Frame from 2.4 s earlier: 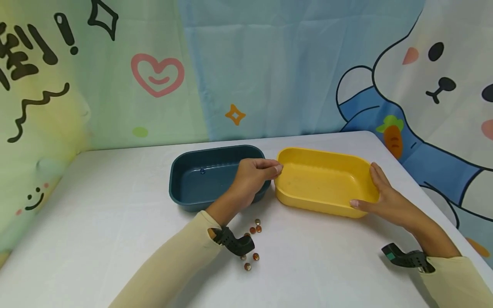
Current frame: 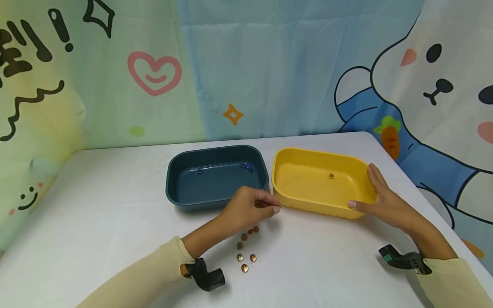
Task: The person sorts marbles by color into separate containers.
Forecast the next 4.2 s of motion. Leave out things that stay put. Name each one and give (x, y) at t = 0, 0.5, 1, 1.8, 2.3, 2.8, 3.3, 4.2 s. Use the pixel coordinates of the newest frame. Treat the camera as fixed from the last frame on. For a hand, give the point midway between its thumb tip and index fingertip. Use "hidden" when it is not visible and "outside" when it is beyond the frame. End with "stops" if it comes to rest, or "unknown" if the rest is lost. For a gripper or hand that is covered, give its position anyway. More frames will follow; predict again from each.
amber glass marble: hidden hidden hidden (252, 224) (254, 219) (268, 215) (275, 201) (285, 166)
left hand: (284, 205) (269, 218) (264, 216) (260, 221) (261, 217) (274, 213) (281, 199) (289, 166)

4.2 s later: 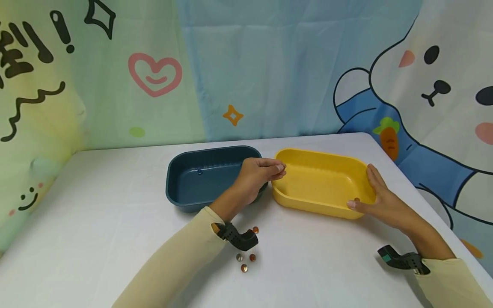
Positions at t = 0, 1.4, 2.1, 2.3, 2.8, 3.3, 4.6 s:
amber glass marble: (284, 166) (345, 178) stops
left hand: (288, 166) (286, 159) (289, 174) (288, 185) (278, 210) (264, 218) (263, 223)

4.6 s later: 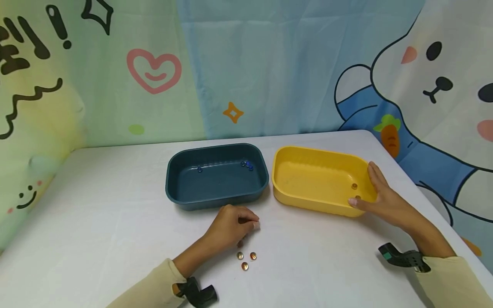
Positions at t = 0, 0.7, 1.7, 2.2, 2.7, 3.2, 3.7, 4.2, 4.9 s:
amber glass marble: hidden (257, 215) (278, 188) (285, 171) (288, 162) (286, 158) (313, 166) (345, 175) (345, 175)
left hand: (263, 221) (264, 214) (283, 188) (291, 172) (292, 164) (290, 159) (291, 159) (291, 161) (292, 186)

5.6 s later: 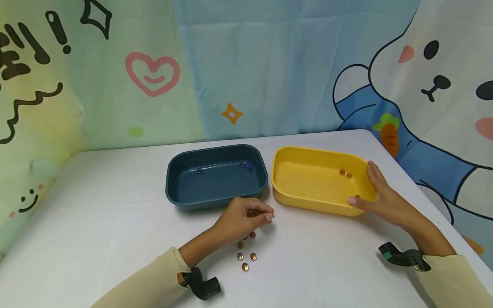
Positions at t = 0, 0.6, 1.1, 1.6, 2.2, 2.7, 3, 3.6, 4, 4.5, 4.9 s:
reddish amber glass marble: (253, 234) (253, 234) (253, 234) (254, 226) (257, 216) (258, 213) (263, 211) (276, 192) (282, 179) (282, 171) (283, 164)
left hand: (277, 213) (263, 226) (263, 230) (264, 231) (264, 217) (264, 213) (269, 210) (283, 193) (289, 180) (288, 173) (289, 166)

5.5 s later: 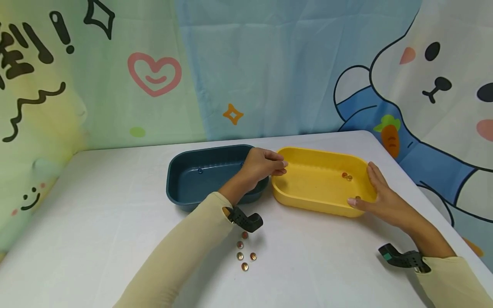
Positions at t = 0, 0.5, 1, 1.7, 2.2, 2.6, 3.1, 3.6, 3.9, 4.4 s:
reddish amber glass marble: (304, 168) (322, 171) stops
left hand: (290, 163) (290, 162) (290, 165) (286, 186) (280, 207) (263, 216) (252, 220) (250, 226) (252, 230) (254, 231)

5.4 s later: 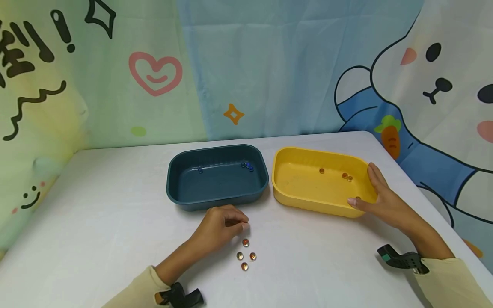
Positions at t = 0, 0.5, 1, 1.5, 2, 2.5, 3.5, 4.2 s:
amber glass marble: (247, 223) (258, 218) (275, 203) (286, 184) (285, 174) (286, 166) hidden hidden
left hand: (252, 222) (263, 216) (280, 201) (291, 185) (290, 176) (291, 168) (295, 168) (288, 190)

